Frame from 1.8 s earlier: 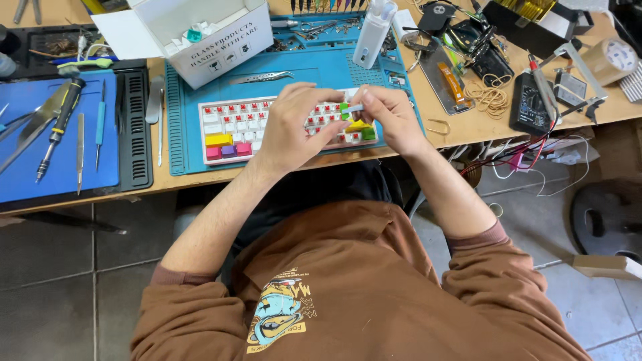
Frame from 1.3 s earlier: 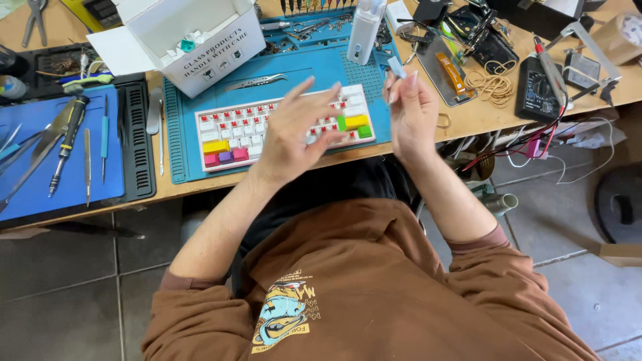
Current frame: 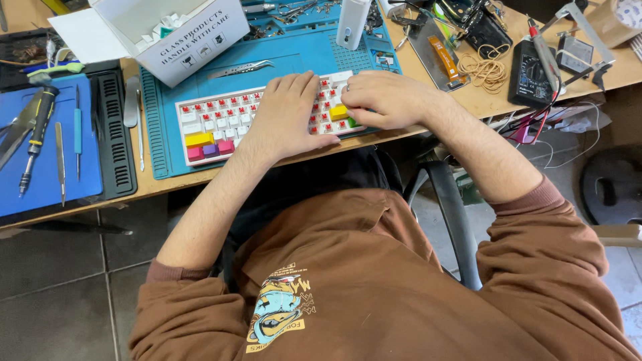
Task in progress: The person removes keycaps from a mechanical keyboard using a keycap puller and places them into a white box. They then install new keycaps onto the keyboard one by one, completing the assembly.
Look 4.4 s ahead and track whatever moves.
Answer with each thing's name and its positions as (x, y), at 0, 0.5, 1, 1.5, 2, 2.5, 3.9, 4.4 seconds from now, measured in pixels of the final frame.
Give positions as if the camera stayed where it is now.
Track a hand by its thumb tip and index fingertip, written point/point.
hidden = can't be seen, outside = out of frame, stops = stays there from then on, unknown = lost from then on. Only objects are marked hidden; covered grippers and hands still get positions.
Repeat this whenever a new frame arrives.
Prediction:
light blue keycap puller: hidden hidden hidden (362, 83) (334, 104) (367, 74) hidden hidden
green keycap: (352, 122) (352, 122) (352, 122) (351, 85) (325, 103) (204, 9) hidden hidden
left hand: (340, 141)/(318, 81) (341, 139)/(320, 80) (339, 141)/(319, 78) (344, 117)/(333, 73) (336, 116)/(330, 95) (209, 22)/outside (252, 156)/(224, 94) (253, 154)/(225, 95)
right hand: (346, 112)/(363, 113) (349, 111)/(362, 113) (349, 115)/(365, 114) (370, 64)/(368, 88) (352, 96)/(359, 132) (371, 76)/(380, 86) (232, 119)/(250, 110) (235, 124)/(255, 113)

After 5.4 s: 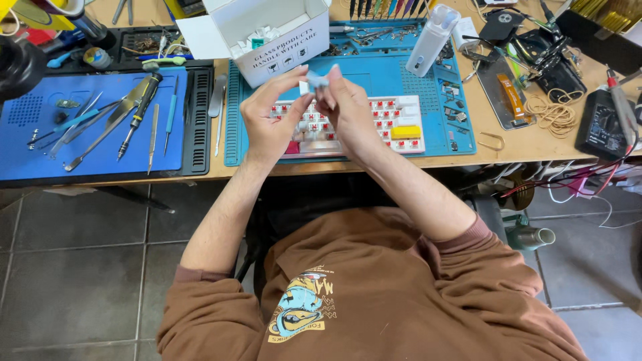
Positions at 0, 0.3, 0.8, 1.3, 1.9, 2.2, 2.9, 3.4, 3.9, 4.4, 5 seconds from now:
light blue keycap puller: (319, 80) (323, 78) hidden hidden hidden (335, 78) (346, 82) hidden hidden hidden (316, 93)
white keycap: (306, 85) (271, 47) hidden hidden hidden hidden hidden hidden hidden hidden hidden
white keycap: hidden hidden hidden hidden hidden (325, 80) (291, 54) hidden hidden hidden hidden
left hand: (313, 93)/(307, 80) (277, 54)/(267, 46) (277, 83)/(277, 71) (315, 160)/(305, 102) (319, 163)/(311, 104) (327, 123)/(313, 73) (299, 56)/(288, 51) (274, 72)/(283, 70) (297, 155)/(283, 98) (309, 160)/(294, 102) (317, 106)/(306, 89)
right hand: (336, 68)/(335, 107) (324, 75)/(338, 96) (300, 122)/(320, 125) (308, 131)/(329, 132) (309, 118)/(329, 120) (345, 58)/(348, 90) (359, 70)/(359, 104) (303, 114)/(323, 120) (291, 117)/(310, 117) (290, 118)/(307, 116) (327, 74)/(330, 109)

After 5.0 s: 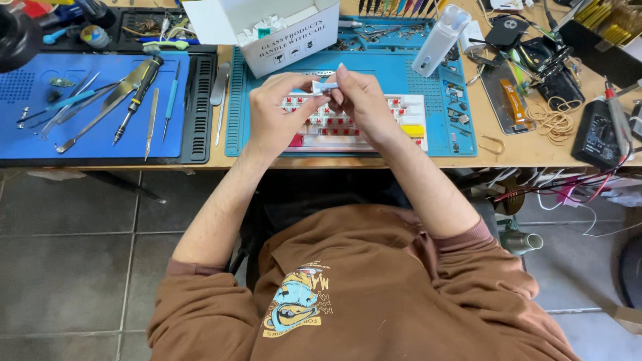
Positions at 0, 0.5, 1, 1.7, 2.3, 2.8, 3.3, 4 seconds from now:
light blue keycap puller: (328, 86) (379, 58) hidden hidden hidden (340, 72) (353, 83) hidden
white keycap: (317, 88) (326, 68) hidden hidden hidden hidden hidden hidden
white keycap: hidden hidden hidden hidden hidden (328, 72) (342, 89) hidden
left hand: (328, 99)/(318, 81) (339, 73)/(332, 60) (284, 37)/(285, 33) (311, 158)/(300, 91) (308, 158)/(301, 92) (328, 94)/(319, 65) (348, 92)/(346, 85) (285, 61)/(291, 47)
right hand: (340, 67)/(340, 103) (406, 53)/(384, 86) (326, 99)/(344, 110) (301, 123)/(320, 122) (303, 122)/(320, 121) (357, 58)/(361, 100) (371, 85)/(358, 125) (320, 107)/(343, 119)

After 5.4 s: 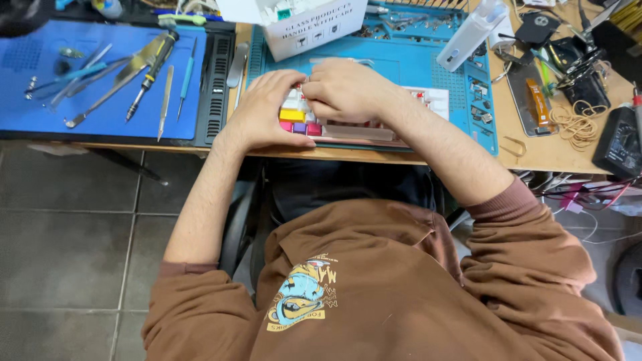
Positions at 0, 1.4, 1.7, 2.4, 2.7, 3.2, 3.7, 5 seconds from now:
light blue keycap puller: hidden (381, 84) (362, 101) (371, 68) (376, 52) (386, 20) (349, 84) hidden
white keycap: hidden outside (298, 3) hidden hidden hidden hidden hidden
white keycap: hidden hidden hidden hidden hidden (373, 23) (340, 79) hidden
left hand: (313, 147)/(306, 81) outside (299, 1)/outside (319, 146)/(310, 79) (318, 145)/(311, 79) (320, 145)/(311, 76) (346, 86)/(343, 81) (309, 146)/(297, 75)
right hand: (310, 104)/(323, 103) (385, 86)/(390, 98) (361, 94)/(366, 102) (311, 115)/(325, 115) (311, 118)/(327, 119) (405, 0)/(388, 32) (359, 78)/(343, 107) (300, 109)/(313, 111)

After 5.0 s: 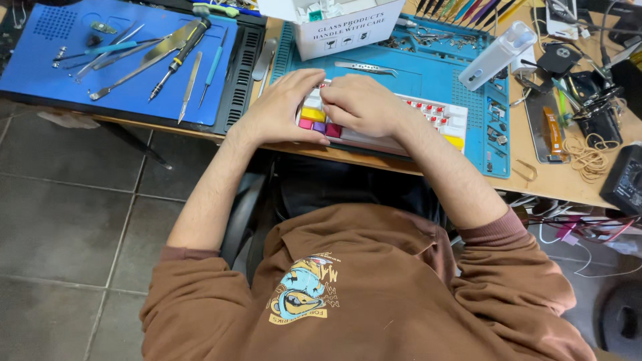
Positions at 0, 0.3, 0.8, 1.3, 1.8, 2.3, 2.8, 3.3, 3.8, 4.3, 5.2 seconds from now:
light blue keycap puller: hidden hidden hidden (368, 90) (416, 78) hidden hidden hidden (393, 15) (372, 86) hidden
white keycap: hidden hidden hidden (357, 86) (397, 78) (334, 1) hidden hidden hidden hidden hidden
white keycap: hidden hidden hidden hidden hidden hidden hidden hidden (371, 14) (366, 79) (336, 3)
left hand: (328, 146)/(325, 75) (327, 145)/(326, 76) (323, 147)/(324, 78) (363, 98)/(367, 80) (398, 83)/(409, 65) outside (324, 146)/(323, 74) (326, 146)/(326, 76) (329, 144)/(326, 73) (369, 86)/(377, 71) (333, 2)/outside
right hand: (325, 108)/(337, 112) (325, 120)/(338, 118) (338, 87)/(354, 90) (384, 80)/(376, 116) (430, 87)/(403, 112) (394, 84)/(398, 110) (330, 100)/(335, 98) (323, 107)/(334, 105) (390, 17)/(391, 29) (382, 86)/(372, 118) (392, 96)/(398, 114)

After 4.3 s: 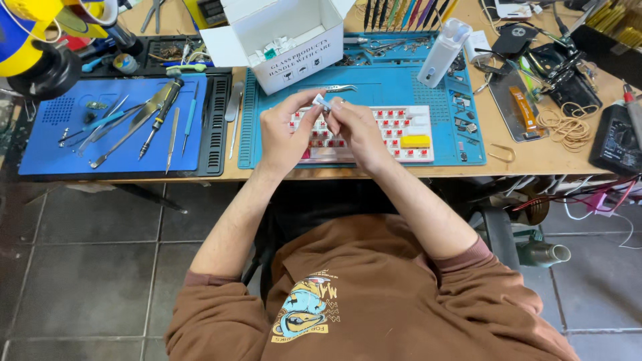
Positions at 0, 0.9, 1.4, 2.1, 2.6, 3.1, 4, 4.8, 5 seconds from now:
light blue keycap puller: (326, 105) hidden hidden hidden (324, 93) (353, 94) hidden hidden hidden
white keycap: (318, 100) (278, 41) hidden hidden hidden hidden hidden hidden hidden
wide white keycap: (276, 122) (276, 122) hidden hidden (309, 97) (346, 92) hidden hidden hidden
left hand: (321, 106)/(325, 92) (275, 41)/(275, 37) (296, 163)/(272, 99) (293, 166)/(277, 119) (322, 128)/(313, 85) (348, 99)/(355, 79) (287, 126)/(286, 93) (298, 163)/(285, 105) (295, 164)/(289, 107)
right hand: (334, 104)/(334, 134) (344, 111)/(356, 125) (274, 113)/(289, 114) (269, 125)/(281, 116) (322, 90)/(327, 122) (363, 95)/(346, 118) (305, 141)/(325, 139) (294, 148)/(311, 146) (292, 153)/(305, 148)

